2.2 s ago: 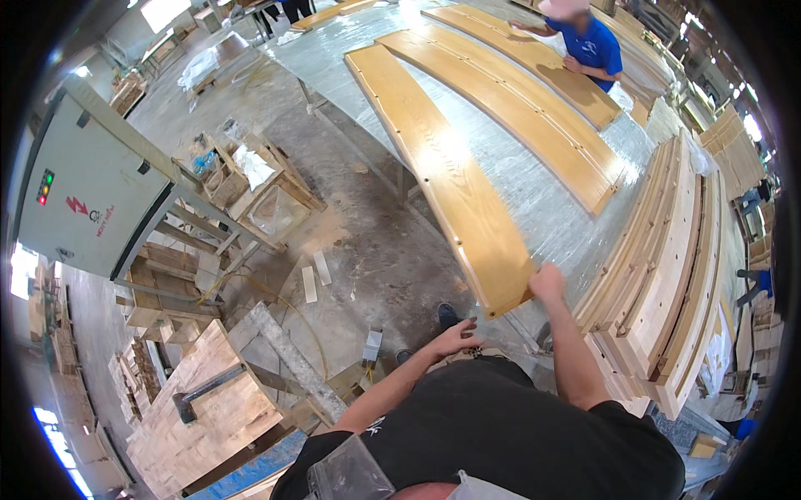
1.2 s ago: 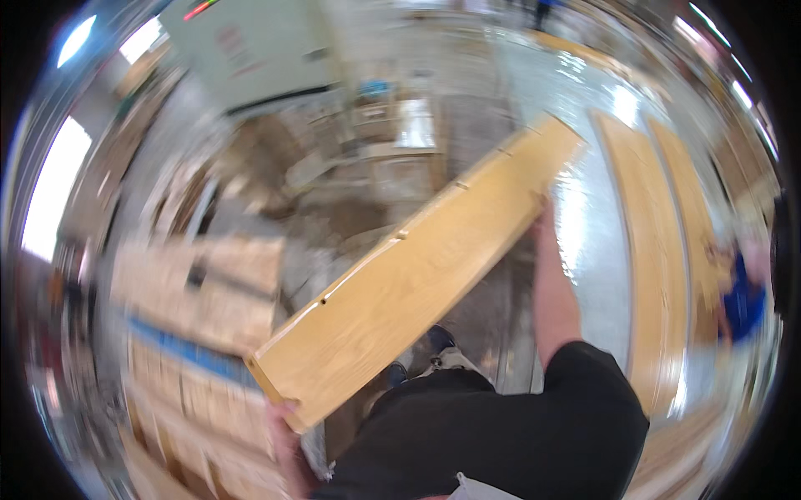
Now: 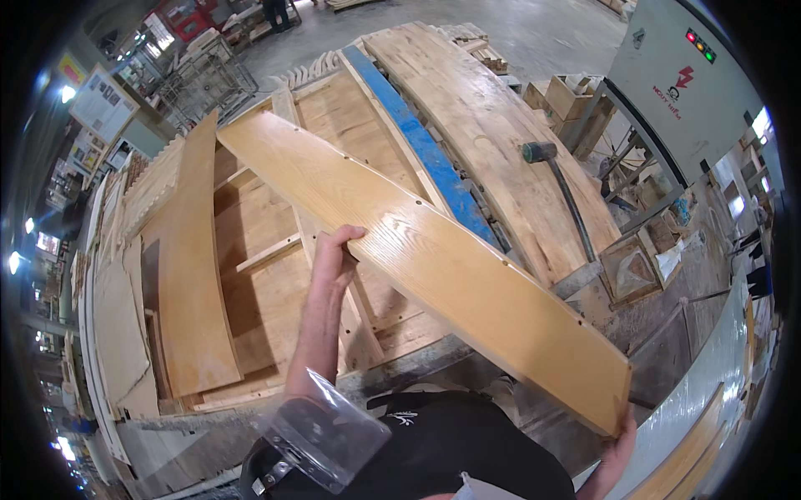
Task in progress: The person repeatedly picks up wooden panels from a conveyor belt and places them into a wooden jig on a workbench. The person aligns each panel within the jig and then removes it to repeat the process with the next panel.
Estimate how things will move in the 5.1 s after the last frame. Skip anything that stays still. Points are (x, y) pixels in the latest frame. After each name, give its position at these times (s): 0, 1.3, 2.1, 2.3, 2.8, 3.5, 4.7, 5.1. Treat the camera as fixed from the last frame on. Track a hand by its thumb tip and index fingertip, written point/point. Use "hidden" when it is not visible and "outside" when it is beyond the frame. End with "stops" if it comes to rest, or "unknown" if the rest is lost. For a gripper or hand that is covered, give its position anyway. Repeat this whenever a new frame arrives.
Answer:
smooth varnished wooden panel: (419, 250) (331, 233) (326, 225) stops
grooved wooden panel: outside outside outside outside outside outside (386, 222) (381, 219)
left hand: (356, 223)/(358, 209) (311, 161)/(306, 165) (379, 431)/(364, 430) (439, 486)/(425, 485) outside unknown
right hand: (633, 409)/(619, 404) (388, 350)/(372, 371) (344, 298)/(339, 271) (334, 392)/(320, 381) outside outside (418, 240)/(404, 206) (391, 199)/(378, 189)

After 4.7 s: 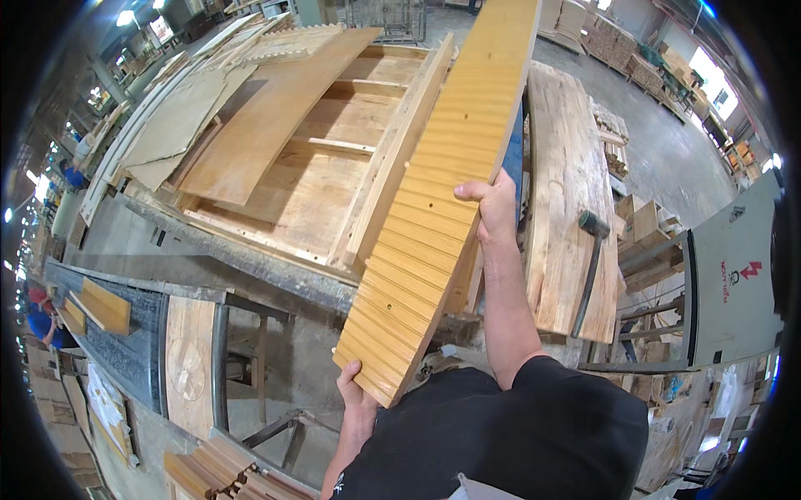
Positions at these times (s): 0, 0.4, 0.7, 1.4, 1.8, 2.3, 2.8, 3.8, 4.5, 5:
grooved wooden panel: (444, 187) (447, 169) (446, 165) (428, 202) (424, 207) (434, 168) (434, 171) (437, 190) (440, 176) (440, 178)
left hand: (358, 361)/(364, 336) (394, 311)/(392, 294) (405, 290)/(394, 276) (400, 277)/(401, 277) (399, 282)/(395, 283) (398, 289)/(393, 286) (397, 282)/(399, 284) (396, 283)/(398, 289) stops
right hand: (459, 187)/(468, 160) (462, 168)/(458, 156) (456, 166)/(450, 162) (445, 163)/(453, 165) (442, 165)/(452, 167) (440, 166)/(462, 174) (525, 196)/(538, 187) (562, 263)/(564, 254) stops

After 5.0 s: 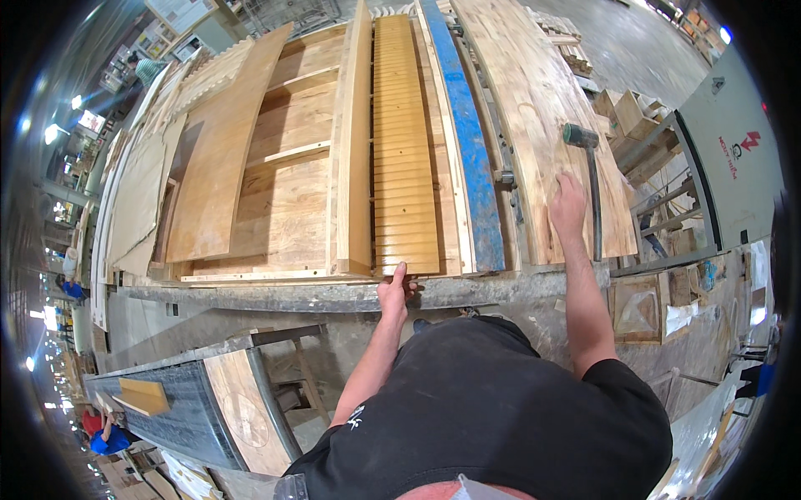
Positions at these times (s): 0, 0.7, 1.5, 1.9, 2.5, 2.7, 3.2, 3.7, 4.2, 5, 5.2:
smooth varnished wooden panel: (359, 140) (359, 140) (359, 140) (359, 140) (359, 140) (359, 140) (359, 140) (359, 140) (359, 140) (342, 126) (297, 107)
grooved wooden panel: (402, 146) (398, 151) (396, 152) (394, 151) (390, 152) (390, 152) (379, 144) (374, 131) (368, 140) (353, 87) (336, 49)
left hand: (402, 264)/(406, 271) (402, 264)/(407, 271) (403, 264)/(407, 271) (401, 264)/(406, 271) (397, 264)/(400, 271) (398, 264)/(400, 269) (395, 265)/(405, 273) (399, 265)/(407, 273) (395, 263)/(396, 258) (373, 254)/(378, 246) (324, 234)/(332, 223)
right hand: (563, 188)/(560, 176) (563, 186)/(559, 175) (562, 186)/(560, 175) (562, 186)/(559, 175) (563, 187)/(560, 175) (562, 189)/(558, 177) (592, 203)/(603, 196) (589, 206)/(599, 205) (590, 199)/(599, 201) (547, 142)/(566, 136) (415, 66)/(418, 78)

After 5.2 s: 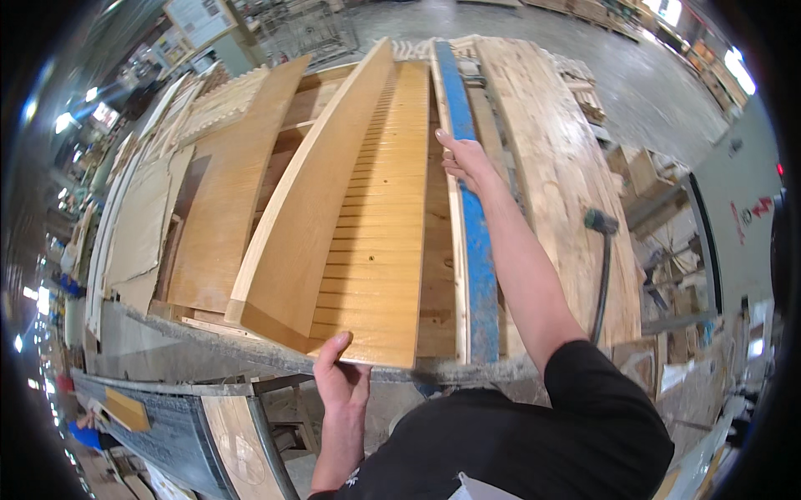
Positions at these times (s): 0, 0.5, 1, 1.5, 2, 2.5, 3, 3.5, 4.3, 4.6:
smooth varnished wooden panel: (313, 187) (289, 200) (182, 475) hidden outside outside (183, 494) (177, 477) stops
grooved wooden panel: (382, 206) (358, 231) (306, 430) outside outside (190, 479) (184, 474) (172, 463) stops
left hand: (342, 336)/(348, 318) (292, 363)/(270, 328) outside outside outside outside (223, 493)/(221, 491) (374, 478)/(375, 480) outside outside
right hand: (440, 136)/(440, 146) (419, 129)/(409, 129) (224, 270)/(208, 260) outside (195, 498)/(196, 498) (179, 457)/(189, 459) (220, 395)/(222, 393) outside outside outside

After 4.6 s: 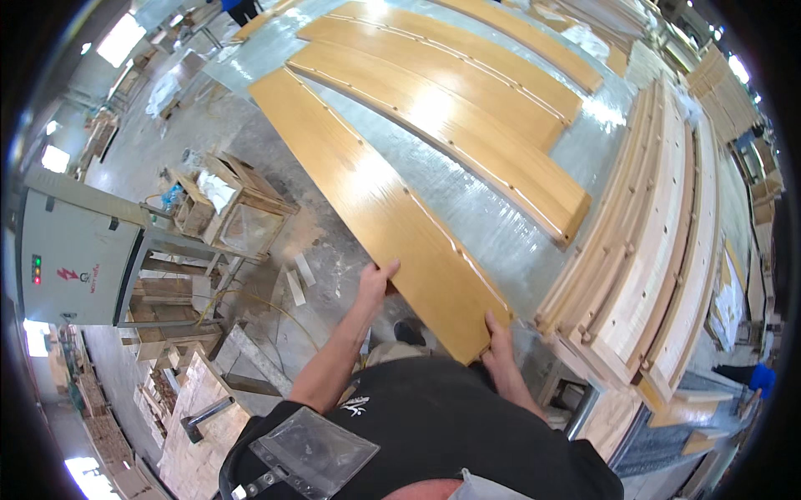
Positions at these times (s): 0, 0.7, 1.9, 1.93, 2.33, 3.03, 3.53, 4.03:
smooth varnished wooden panel: (376, 206) (267, 267) outside outside outside outside outside outside
left hand: (390, 256)/(393, 254) (282, 295)/(269, 276) outside outside outside outside outside (599, 341)/(610, 335)
right hand: (492, 313)/(485, 308) (503, 313)/(488, 304) (375, 473)/(384, 478) (381, 472)/(390, 477) (393, 487)/(405, 494) (349, 486)/(367, 479) outside (609, 411)/(624, 409)

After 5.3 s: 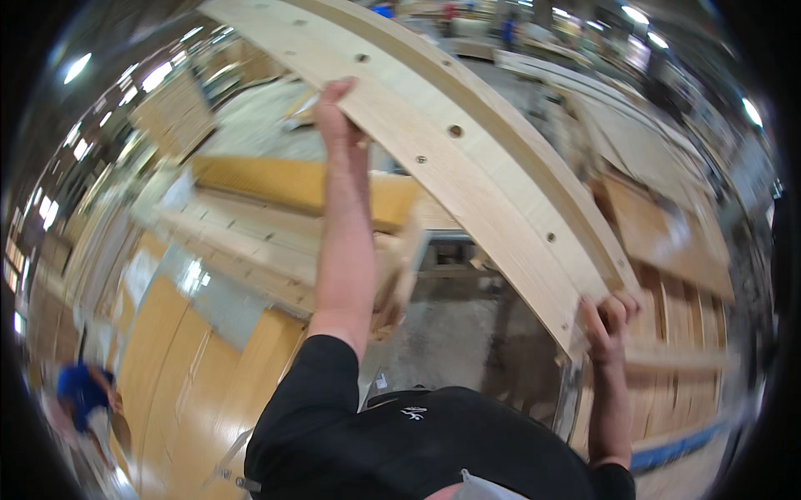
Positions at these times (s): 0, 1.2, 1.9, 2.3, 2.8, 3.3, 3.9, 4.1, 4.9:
grooved wooden panel: (451, 144) hidden (657, 312) (661, 389) (656, 401) (650, 398) (619, 402) stops
left hand: (344, 83)/(349, 78) (669, 19)/(662, 12) (627, 337)/(635, 319) (520, 284)/(539, 309) (558, 398)/(557, 392) (575, 406)/(576, 397) (578, 393)/(573, 390) (578, 392)/(573, 388) (574, 392)/(567, 387)

